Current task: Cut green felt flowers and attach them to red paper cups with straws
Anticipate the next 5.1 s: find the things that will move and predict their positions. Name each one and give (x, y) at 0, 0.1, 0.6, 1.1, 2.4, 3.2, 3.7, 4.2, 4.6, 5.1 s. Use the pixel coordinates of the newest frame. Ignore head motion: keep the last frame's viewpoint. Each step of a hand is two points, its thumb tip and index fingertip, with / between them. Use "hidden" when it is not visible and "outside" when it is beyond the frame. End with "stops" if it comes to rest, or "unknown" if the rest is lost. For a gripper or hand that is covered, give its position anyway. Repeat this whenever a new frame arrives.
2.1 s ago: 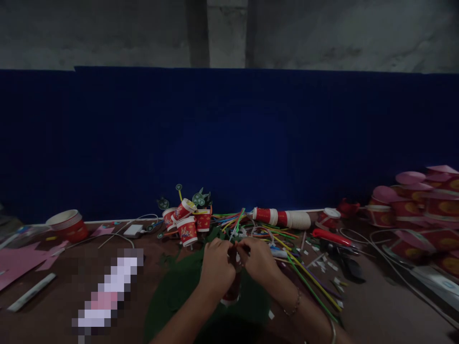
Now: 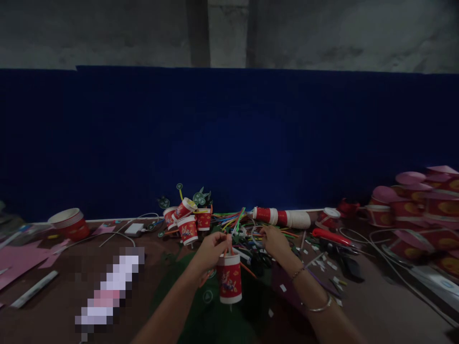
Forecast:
red paper cup with orange straws: (229, 279) (228, 279) (226, 280) (225, 277) (205, 253) (202, 247) (200, 248) (203, 255) (223, 272) (229, 278)
green felt flower: hidden hidden hidden hidden hidden hidden (219, 261) (221, 261) (232, 237) (230, 236)
left hand: (233, 240)/(231, 243) (233, 239)/(231, 243) (234, 237)/(231, 248) (233, 238)/(231, 246) (210, 225)/(209, 231) (204, 219)/(204, 222) (203, 218)/(202, 221) (205, 222)/(206, 226) (227, 240)/(227, 237) (230, 250)/(233, 243)
right hand: (265, 236)/(259, 234) (262, 235)/(257, 234) (277, 247)/(271, 246) (275, 249)/(271, 248) (252, 255)/(250, 251) (238, 287)/(234, 270) (217, 271)/(223, 265) (223, 270)/(221, 269) (238, 239)/(230, 235) (237, 233)/(229, 230)

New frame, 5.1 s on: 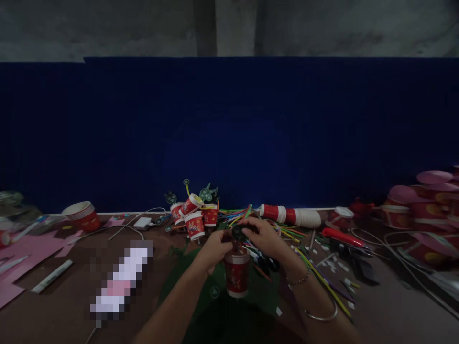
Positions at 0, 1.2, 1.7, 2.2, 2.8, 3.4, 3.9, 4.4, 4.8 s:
red paper cup with orange straws: (237, 274) (236, 276) (239, 276) (240, 278) (245, 273) (246, 280) (247, 280) (250, 279) (248, 282)
left hand: (238, 247)/(241, 240) (241, 238)/(238, 240) (243, 239)/(239, 241) (241, 236)/(237, 240) (240, 240)/(237, 240) (238, 245)/(237, 244) (237, 252)/(239, 250) (238, 251)/(240, 246) (239, 249)/(236, 251)
right hand: (244, 230)/(237, 226) (242, 231)/(233, 225) (239, 232)/(235, 230) (239, 230)/(238, 232) (245, 247)/(244, 250) (247, 249)/(245, 254) (246, 250)/(246, 256) unknown

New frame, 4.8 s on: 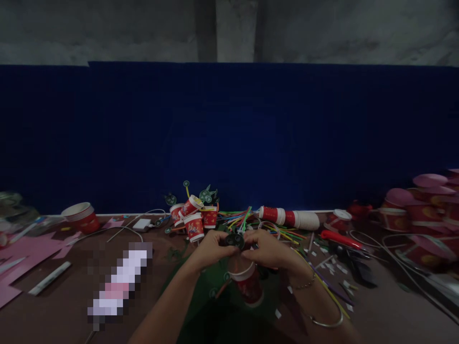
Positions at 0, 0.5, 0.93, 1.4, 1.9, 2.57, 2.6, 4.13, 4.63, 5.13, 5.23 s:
red paper cup with orange straws: (247, 284) (250, 275) (245, 281) (246, 278) (242, 286) (239, 281) (239, 281) (246, 220) (244, 223) (241, 237) (242, 253)
green felt flower: (235, 240) (235, 238) (235, 238) (236, 236) (237, 238) (237, 234) (237, 233) (251, 192) (247, 196) (245, 204) (242, 214)
left hand: (239, 250)/(236, 252) (238, 244)/(237, 245) (238, 245)/(234, 249) (236, 244)/(234, 246) (234, 250)/(232, 253) (238, 241)/(235, 243) (238, 241)/(235, 244) unknown
right hand: (246, 253)/(244, 257) (246, 251)/(244, 253) (243, 252)/(244, 254) (243, 250)/(244, 252) (243, 252)/(246, 255) (239, 241)/(240, 245) (239, 241)/(240, 245) (249, 195)/(249, 196) (246, 199)/(246, 200) (244, 209)/(245, 211) (241, 217)/(241, 219)

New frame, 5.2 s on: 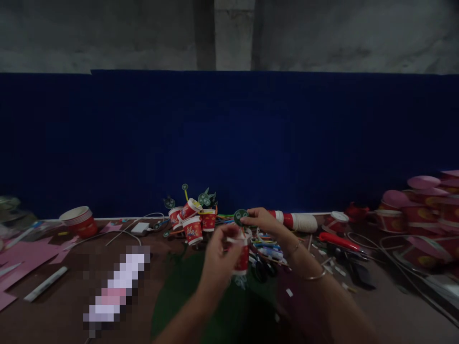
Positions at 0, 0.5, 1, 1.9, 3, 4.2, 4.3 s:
red paper cup with orange straws: (241, 256) (229, 271) (235, 272) (232, 270) (234, 271) (235, 265) (233, 266)
green felt flower: (240, 217) (229, 228) stops
left hand: (248, 248)/(243, 236) (231, 238)/(229, 242) (233, 237)/(231, 240) stops
right hand: (239, 220)/(240, 222) (234, 233)/(233, 237) (236, 236)/(233, 239) (234, 242)/(232, 242) (235, 240)/(234, 244) (238, 241)/(235, 241) (237, 240)/(233, 239)

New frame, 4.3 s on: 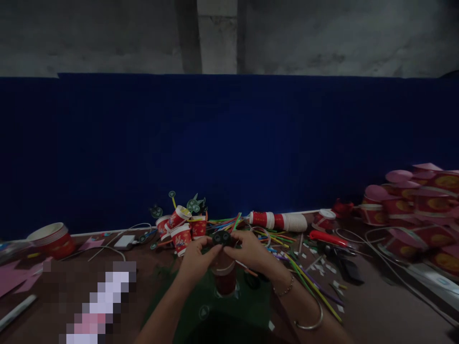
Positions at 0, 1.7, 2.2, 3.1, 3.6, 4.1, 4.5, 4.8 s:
red paper cup with orange straws: (224, 277) (206, 259) (205, 260) (204, 260) (204, 257) stops
green felt flower: (222, 238) (194, 231) (194, 232) (192, 235) stops
small green felt cutout: hidden hidden (233, 276) (238, 261) (226, 246) (225, 245) (224, 245) (218, 246)
left hand: (222, 246)/(220, 245) (202, 237)/(200, 234) unknown
right hand: (228, 248)/(223, 248) (241, 285)/(236, 279) (241, 284)/(236, 280) (243, 271)/(238, 273) (229, 246)/(225, 246) (229, 251)/(228, 256) (231, 250)/(227, 254) (251, 245)/(247, 247)

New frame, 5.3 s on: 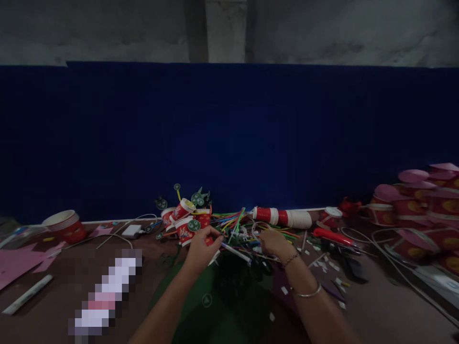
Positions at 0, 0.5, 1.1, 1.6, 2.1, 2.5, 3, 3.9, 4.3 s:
small green felt cutout: (222, 237) (221, 237) (228, 240) (225, 238) (226, 240) (213, 233) (198, 223) (225, 241) (227, 240)
thin white tape roll: (261, 229) (261, 229) (261, 229) (259, 229) (257, 229) (252, 221) (246, 226) (232, 236) (234, 236)
left hand: (221, 237)/(220, 239) (221, 236)/(220, 240) (225, 239)/(224, 243) (224, 238)/(222, 243) (226, 241)/(224, 244) (213, 231)/(208, 233) (199, 223)/(199, 221) (225, 243)/(230, 236) (226, 243)/(232, 233)
right hand: (265, 245)/(261, 242) (261, 242)/(258, 241) (227, 247)/(229, 249) (244, 235)/(240, 235) (259, 235)/(259, 236) (252, 227)/(252, 227) unknown

